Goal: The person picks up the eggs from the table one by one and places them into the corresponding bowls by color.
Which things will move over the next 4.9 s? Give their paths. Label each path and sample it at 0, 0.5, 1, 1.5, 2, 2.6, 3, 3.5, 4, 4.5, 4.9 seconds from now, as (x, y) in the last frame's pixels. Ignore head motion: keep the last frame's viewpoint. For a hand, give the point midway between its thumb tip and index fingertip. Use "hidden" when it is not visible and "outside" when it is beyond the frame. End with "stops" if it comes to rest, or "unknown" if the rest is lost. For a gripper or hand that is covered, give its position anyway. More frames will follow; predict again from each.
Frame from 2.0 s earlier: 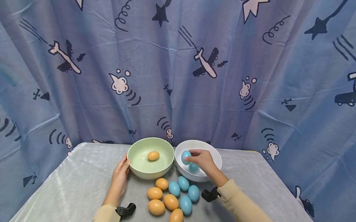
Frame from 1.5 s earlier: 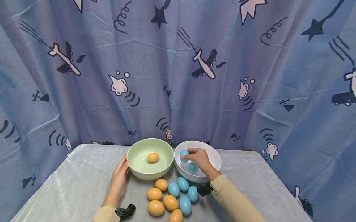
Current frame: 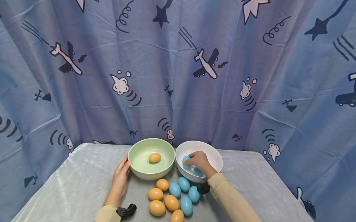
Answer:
right hand: (193, 160) (193, 157) (193, 156) (195, 168) (201, 179) (202, 191) (201, 196) (200, 200) (197, 202) (195, 205) (192, 204)

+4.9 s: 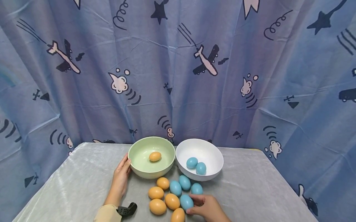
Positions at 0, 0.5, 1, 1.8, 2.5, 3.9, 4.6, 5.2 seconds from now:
blue egg: (187, 204) (187, 203) (189, 200) (191, 195) (194, 187) (197, 171) (194, 164) (192, 163)
right hand: (193, 202) (192, 201) (195, 198) (198, 193) (200, 184) (204, 169) (201, 162) (198, 160)

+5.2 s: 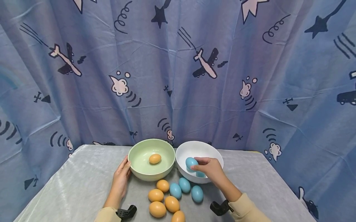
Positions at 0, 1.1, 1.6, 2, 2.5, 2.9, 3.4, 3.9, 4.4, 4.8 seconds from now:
right hand: (198, 162) (196, 165) (195, 168) (196, 169) (196, 169) (197, 168) (196, 167) (202, 174) (208, 181) (208, 184)

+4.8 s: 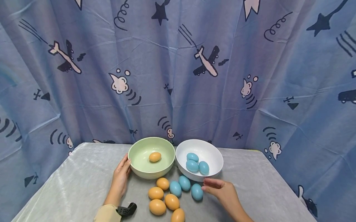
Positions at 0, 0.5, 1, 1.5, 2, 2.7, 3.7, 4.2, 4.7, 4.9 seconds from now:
blue egg: (197, 192) (197, 192) (197, 192) (197, 192) (196, 192) (196, 191) (190, 186) (183, 181) (177, 172) (174, 169)
right hand: (208, 183) (209, 186) (207, 188) (206, 190) (204, 190) (202, 189) (196, 184) (189, 178) (182, 169) (179, 166)

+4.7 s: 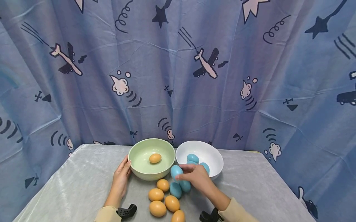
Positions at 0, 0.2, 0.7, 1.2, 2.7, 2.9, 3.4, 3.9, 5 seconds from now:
blue egg: (177, 173) (174, 170) (166, 162) (162, 160) (151, 162) (151, 162) (153, 159) (160, 153) (181, 152)
right hand: (182, 170) (179, 167) (172, 160) (167, 158) (157, 161) (157, 161) (159, 157) (166, 151) (187, 149)

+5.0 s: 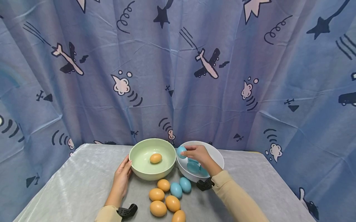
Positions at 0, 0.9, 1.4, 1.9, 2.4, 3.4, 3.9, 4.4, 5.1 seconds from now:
blue egg: (182, 152) (184, 158) (185, 159) (186, 161) (189, 164) stops
right hand: (188, 150) (190, 156) (190, 157) (194, 157) (192, 160) (188, 199) (186, 207) (186, 210) (185, 213)

